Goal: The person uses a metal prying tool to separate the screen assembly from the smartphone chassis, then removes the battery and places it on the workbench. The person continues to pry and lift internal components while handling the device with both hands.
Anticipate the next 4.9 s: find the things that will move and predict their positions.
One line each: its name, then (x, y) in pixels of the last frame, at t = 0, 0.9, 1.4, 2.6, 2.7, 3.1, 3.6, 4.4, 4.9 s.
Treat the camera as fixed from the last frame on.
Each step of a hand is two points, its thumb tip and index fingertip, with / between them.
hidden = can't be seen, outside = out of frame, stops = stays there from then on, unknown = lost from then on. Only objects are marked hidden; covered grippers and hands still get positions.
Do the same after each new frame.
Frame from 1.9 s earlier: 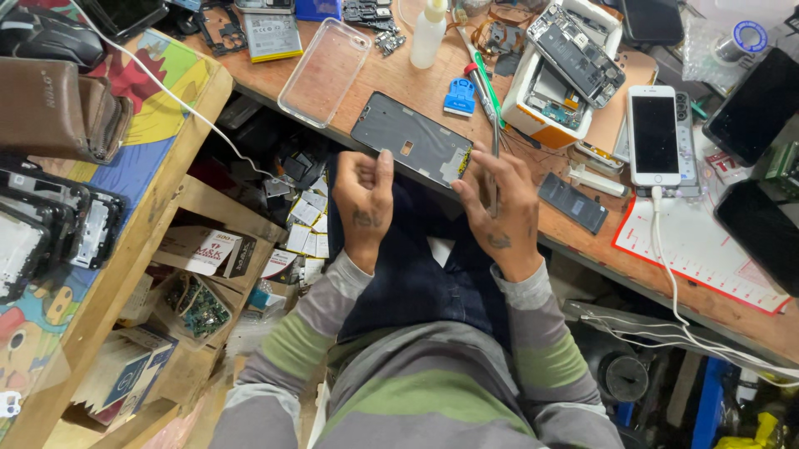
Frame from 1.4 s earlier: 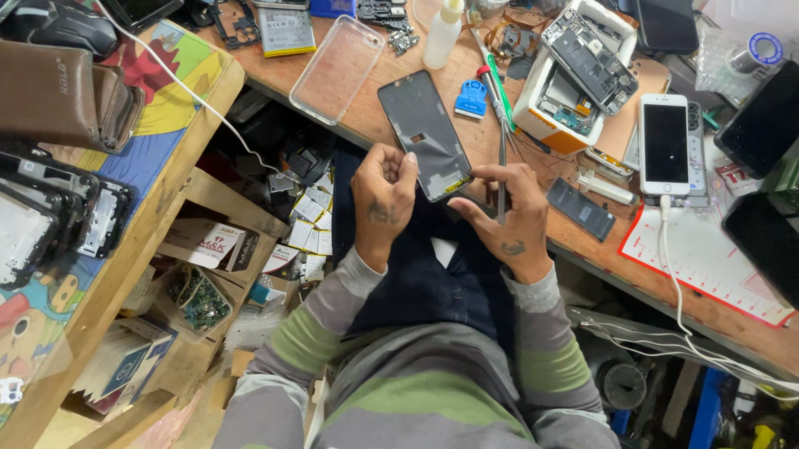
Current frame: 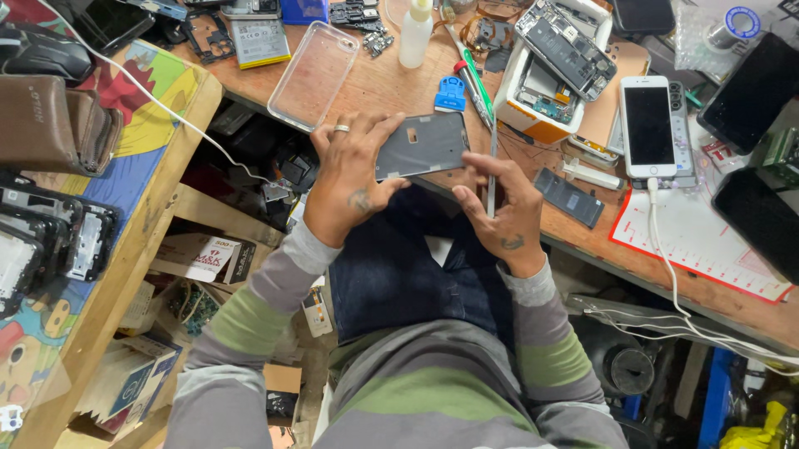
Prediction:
dark phone screen chassis: (412, 146) (417, 146) (417, 147) (416, 147) (418, 146) (421, 145) (420, 141) (353, 77) (238, 76)
metal tweezers: (492, 172) (515, 182) (509, 193) (498, 173) (485, 162) (444, 122) (533, 166) (491, 180) (465, 170)
left hand: (408, 189)/(401, 121) (438, 195)/(453, 179) (464, 190)/(465, 163) (463, 192)/(463, 164) (464, 195)/(459, 169) (464, 205)/(455, 178) (458, 188)/(458, 158) (321, 82)/(332, 65) (186, 109)/(224, 138)
right hand: (457, 188)/(473, 158) (512, 177)/(507, 163) (499, 184)/(501, 179) (473, 166)/(476, 155) (460, 153)/(461, 137) (419, 122)/(419, 106) (524, 152)/(522, 137) (473, 177)/(472, 154) (409, 178)/(412, 158)

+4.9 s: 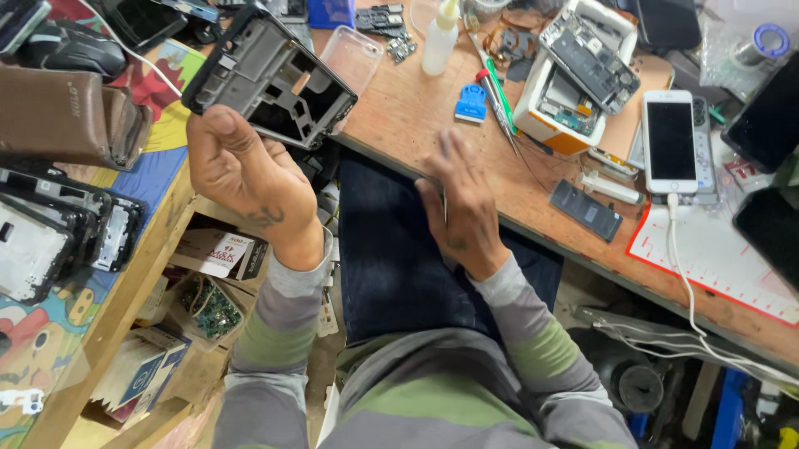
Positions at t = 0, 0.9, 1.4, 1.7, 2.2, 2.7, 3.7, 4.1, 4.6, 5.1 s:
dark phone screen chassis: (272, 79) (341, 112) (90, 169) outside outside outside stops
metal tweezers: (483, 177) (437, 159) (382, 171) (402, 157) (402, 166) (431, 152) (424, 147) (425, 146) (429, 147) (432, 143)
left hand: (220, 108)/(252, 137) (287, 105)/(311, 100) (116, 234)/(103, 221) outside outside (150, 56)/(147, 47) (300, 38)/(273, 22) (300, 24)/outside (272, 12)/outside (300, 6)/outside
right hand: (426, 183)/(431, 163) (404, 158)/(413, 142) (347, 172)/(354, 160) (376, 157)/(380, 150) (375, 171)/(374, 155) (404, 172)/(408, 142) (395, 169)/(401, 135) (396, 169)/(404, 137) (399, 171)/(407, 135) (401, 169)/(412, 134)

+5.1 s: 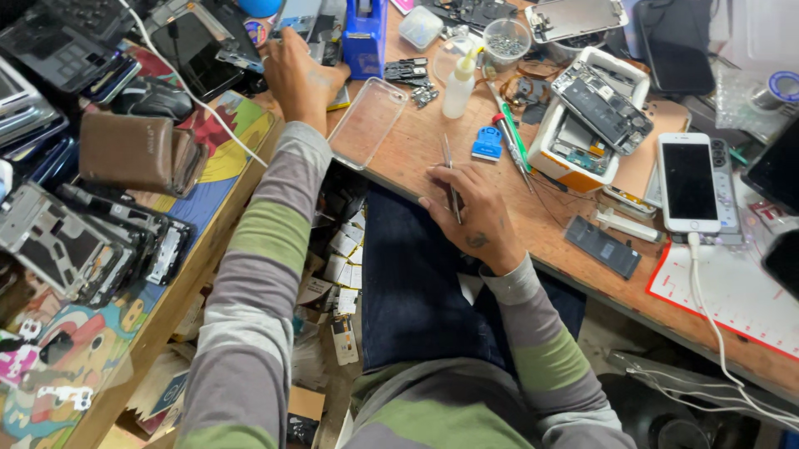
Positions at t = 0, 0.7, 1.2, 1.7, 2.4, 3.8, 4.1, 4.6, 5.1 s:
metal tweezers: (451, 178) (449, 181) (442, 183) (446, 184) (450, 185) (441, 161) stops
smartphone with exposed battery: (328, 32) (328, 32) (319, 59) (308, 54) (308, 73) (423, 193) (421, 189) (448, 148) (498, 147)
left hand: (343, 62)/(303, 46) (335, 94)/(288, 67) (345, 93)/(290, 63) (317, 65)/(278, 58) (264, 111)/(269, 96) (398, 234)/(385, 149) (406, 226)/(377, 145) (405, 167)/(406, 146) (393, 173)/(400, 162)
right hand: (423, 201)/(432, 170) (419, 205)/(429, 168) (419, 224)/(422, 173) (424, 219)/(429, 172) (430, 220)/(439, 169) (469, 199)/(463, 178) (475, 199)/(464, 173) (459, 195)/(470, 144) (507, 178)/(499, 151)

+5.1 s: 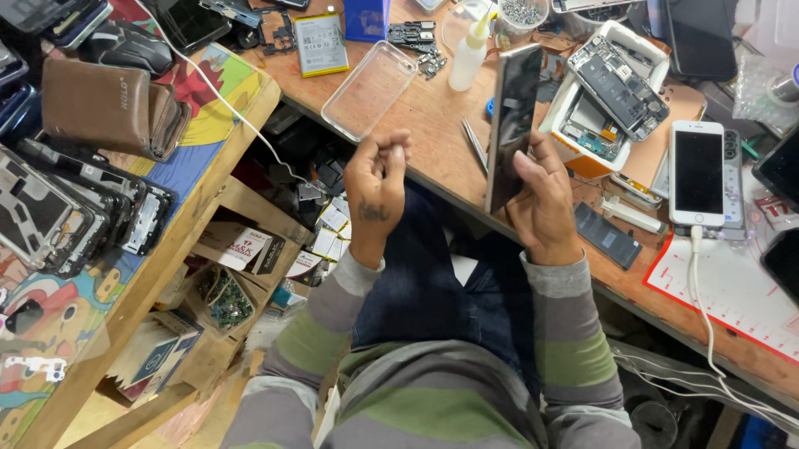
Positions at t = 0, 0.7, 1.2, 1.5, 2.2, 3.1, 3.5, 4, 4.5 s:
smartphone with exposed battery: (513, 125) (507, 132) (493, 142) (482, 144) (469, 154) (458, 165) (458, 181) (451, 181) (423, 125)
left hand: (399, 145)/(406, 135) (468, 157)/(464, 127) (466, 128)/(462, 93) (457, 133)/(451, 94) (427, 130)/(423, 100) (397, 153)/(413, 129) (405, 183)/(420, 157) (400, 160)/(414, 160) (367, 170)/(370, 130)
right hand: (522, 158)/(514, 129) (487, 194)/(504, 131) (479, 207)/(495, 139) (463, 212)/(487, 140) (448, 221)/(492, 133) (458, 226)/(487, 142) (475, 229)/(473, 148) (478, 221)/(468, 144) (474, 157)/(527, 93)

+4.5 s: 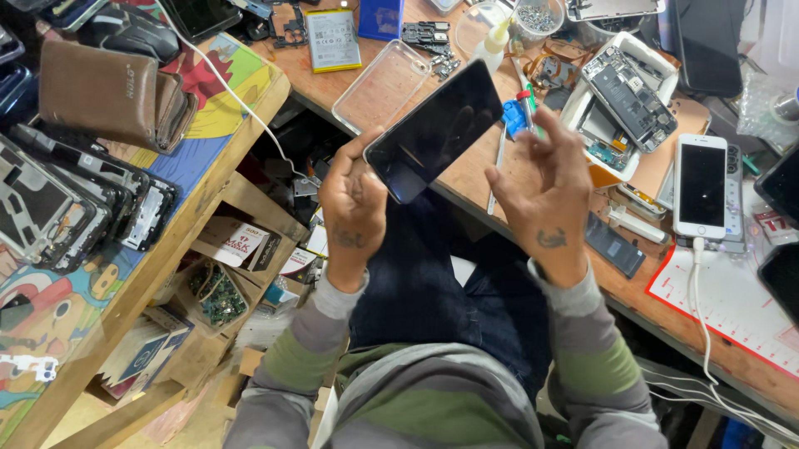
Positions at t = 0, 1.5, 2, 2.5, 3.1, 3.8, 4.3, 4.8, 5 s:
smartphone with exposed battery: (434, 130) (480, 135) (486, 135) (473, 137) (463, 144) (482, 140) (490, 142) stops
left hand: (375, 173)/(380, 132) (456, 129)/(457, 85) (468, 123)/(468, 79) (447, 119)/(440, 82) (416, 102)/(422, 90) (446, 112)/(425, 86) (453, 118)/(421, 101) (442, 126)/(416, 111) (443, 129)/(417, 112)
right hand: (485, 164)/(541, 103) (464, 202)/(505, 109) (465, 203)/(506, 105) (464, 209)/(489, 114) (490, 196)/(481, 131) (530, 176)/(485, 140) (552, 157)/(485, 136) stops

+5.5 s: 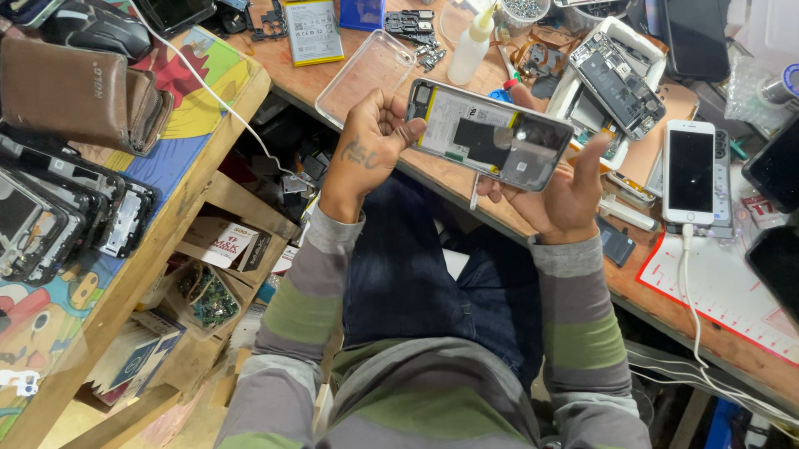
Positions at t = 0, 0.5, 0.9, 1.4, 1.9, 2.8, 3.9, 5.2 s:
smartphone with exposed battery: (489, 135) (516, 138) (544, 136) (531, 141) (527, 145) (532, 139) (522, 154) (527, 154)
grey phone rear housing frame: (489, 137) (516, 136) (544, 132) (532, 136) (527, 140) (530, 134) (468, 118) (282, 1)
left hand: (425, 125)/(407, 117) (446, 148)/(429, 124) (463, 192)/(478, 169) (467, 196)/(480, 167) (470, 193)/(485, 166) (495, 175)/(502, 150) (436, 128)/(441, 110) outside/(258, 19)
right hand: (606, 141)/(513, 90) (510, 173)/(532, 101) (565, 138)/(538, 113) (554, 137)/(528, 125) (540, 142)/(526, 123) (539, 145)/(524, 127) (565, 152)/(515, 110) (593, 137)/(511, 114)

